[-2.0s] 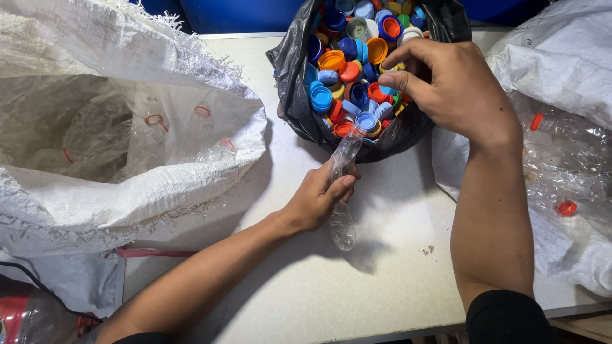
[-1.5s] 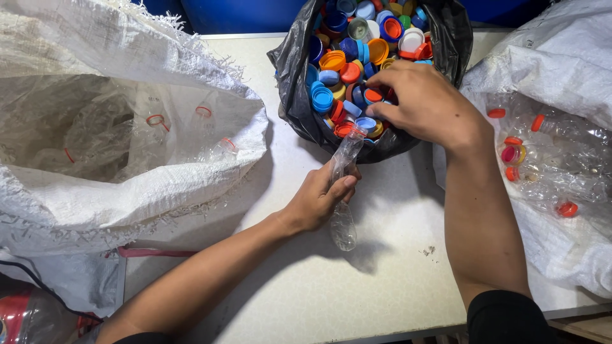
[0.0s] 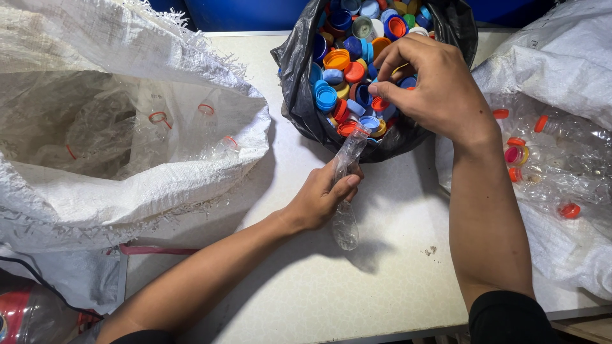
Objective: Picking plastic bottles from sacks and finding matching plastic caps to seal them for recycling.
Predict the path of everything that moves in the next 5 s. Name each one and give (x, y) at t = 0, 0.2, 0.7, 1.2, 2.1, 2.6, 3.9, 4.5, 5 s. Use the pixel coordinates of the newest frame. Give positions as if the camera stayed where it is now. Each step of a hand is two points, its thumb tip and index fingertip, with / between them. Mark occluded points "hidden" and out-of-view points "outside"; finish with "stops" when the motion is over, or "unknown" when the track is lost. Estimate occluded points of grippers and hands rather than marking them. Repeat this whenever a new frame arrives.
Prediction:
crumpled clear plastic bottle: (345, 189) (346, 190) (363, 172) outside hidden hidden hidden hidden hidden
clear plastic bottle with red neck ring: (150, 143) (150, 143) (150, 143) (150, 143) (150, 143) hidden (343, 196) (342, 189) (345, 184)
left hand: (358, 176)/(354, 182) (356, 176)/(357, 179) (340, 189)/(367, 177) (384, 206)/(383, 188) (384, 222)/(376, 210) (386, 230)/(393, 224) (364, 206)/(351, 180) stops
right hand: (375, 89)/(387, 75) (373, 90)/(378, 68) (389, 153)/(382, 125) (605, 125)/outside (280, 122)/(260, 91) (160, 114)/(142, 85) (377, 113)/(374, 100) (396, 66)/(401, 57) (367, 101)/(366, 85)

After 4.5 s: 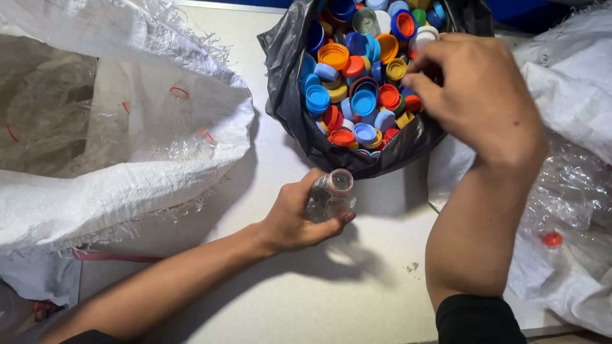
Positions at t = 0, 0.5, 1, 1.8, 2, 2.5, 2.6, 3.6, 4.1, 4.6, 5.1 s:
clear plastic bottle with red neck ring: (330, 199) (334, 194) (335, 195) (332, 191) (332, 187) (334, 186) (334, 186) (331, 185) (389, 150) hidden hidden
orange-red bottle cap: hidden hidden hidden (343, 107) (365, 144) (352, 171) (354, 174) (345, 166) (449, 122) hidden hidden
left hand: (349, 221)/(340, 193) (353, 222)/(341, 197) (353, 223)/(341, 198) (351, 220)/(342, 193) (351, 216)/(342, 188) (352, 214)/(341, 189) (352, 213)/(341, 190) (348, 208)/(338, 183) (356, 216)/(348, 183) (360, 205)/(355, 195) (360, 202)/(355, 196)
right hand: (408, 77)/(415, 67) (370, 109)/(370, 91) (378, 93)/(361, 72) (352, 116)/(357, 97) (377, 138)/(377, 127) (355, 164)/(367, 151) (357, 167)/(346, 148) (340, 184)/(348, 161) (424, 155)/(437, 130) unknown

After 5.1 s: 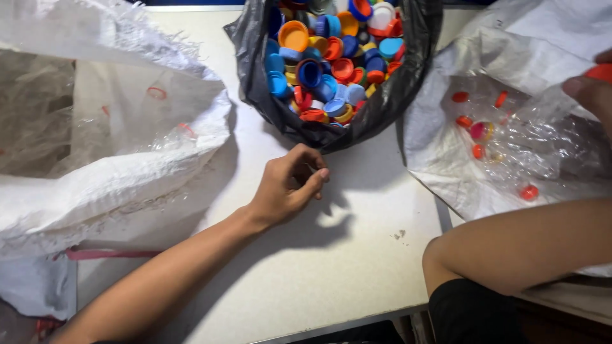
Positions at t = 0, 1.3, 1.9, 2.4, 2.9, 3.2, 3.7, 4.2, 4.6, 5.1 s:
crushed clear plastic bottle with red neck ring: hidden hidden hidden hidden (164, 144) (287, 104) (310, 141) (310, 149) (330, 136) (343, 160)
left hand: (326, 172)/(322, 168) (335, 213)/(336, 192) (344, 209)/(355, 181) (358, 207)/(367, 190) (348, 220)/(355, 198) (347, 210)/(350, 183) (285, 165)/(305, 128) (297, 166)/(300, 120) (287, 159)/(296, 125) (331, 189)/(326, 140)

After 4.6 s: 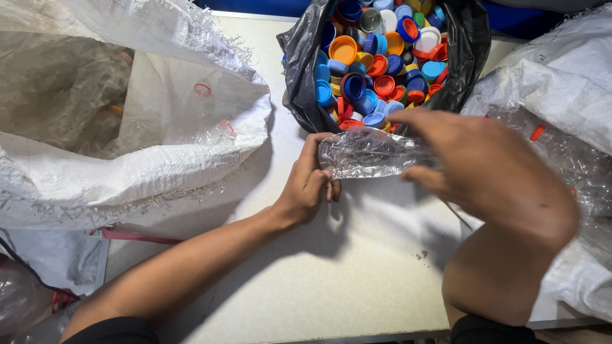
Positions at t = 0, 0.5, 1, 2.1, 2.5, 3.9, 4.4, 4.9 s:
crushed clear plastic bottle with red neck ring: (375, 156) (387, 182) (351, 187) (349, 175) (351, 174) stops
left hand: (326, 172)/(338, 141) (370, 209)/(368, 159) (362, 198)/(365, 180) (362, 190)/(361, 183) (361, 189)/(361, 181) (358, 190)/(359, 163) stops
right hand: (399, 180)/(388, 112) (427, 160)/(410, 136) (372, 183)/(349, 155) (372, 110)/(376, 85) (403, 96)/(403, 60) (422, 104)/(428, 52) (361, 114)/(353, 75) (362, 106)/(363, 89)

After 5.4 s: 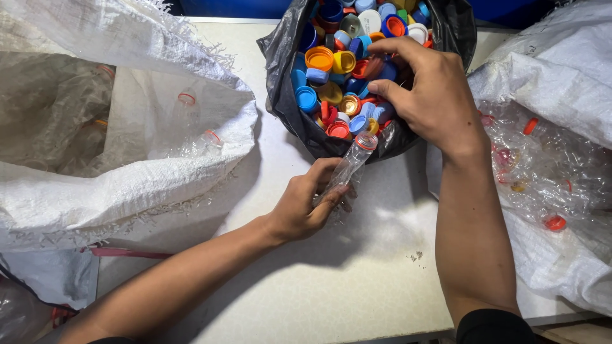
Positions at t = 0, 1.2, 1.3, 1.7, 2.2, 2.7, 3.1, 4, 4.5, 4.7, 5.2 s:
light blue bottle cap: hidden (355, 72) (363, 64) (390, 46) (409, 57) stops
right hand: (371, 85)/(373, 52) (364, 83)/(354, 70) (373, 72)/(363, 58) (398, 52)/(388, 35) (438, 49)/(431, 35) (380, 78)/(376, 67) (374, 110)/(362, 93) (387, 90)/(371, 57) (369, 99)/(369, 81) (365, 100)/(371, 76) (365, 95)/(373, 84)

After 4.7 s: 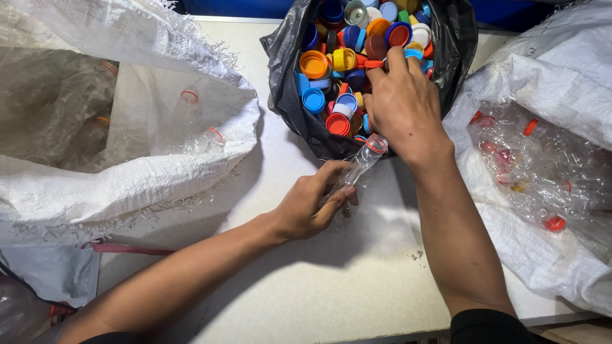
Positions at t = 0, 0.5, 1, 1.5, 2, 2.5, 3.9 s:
pale orange bottle cap: hidden (367, 88) (369, 69) (364, 80) (384, 62) hidden hidden
right hand: (365, 98)/(371, 74) (366, 93)/(374, 83) (365, 83)/(381, 73) (353, 91)/(361, 64) (377, 70)/(398, 63) (357, 105)/(358, 83) (382, 103)/(381, 83)

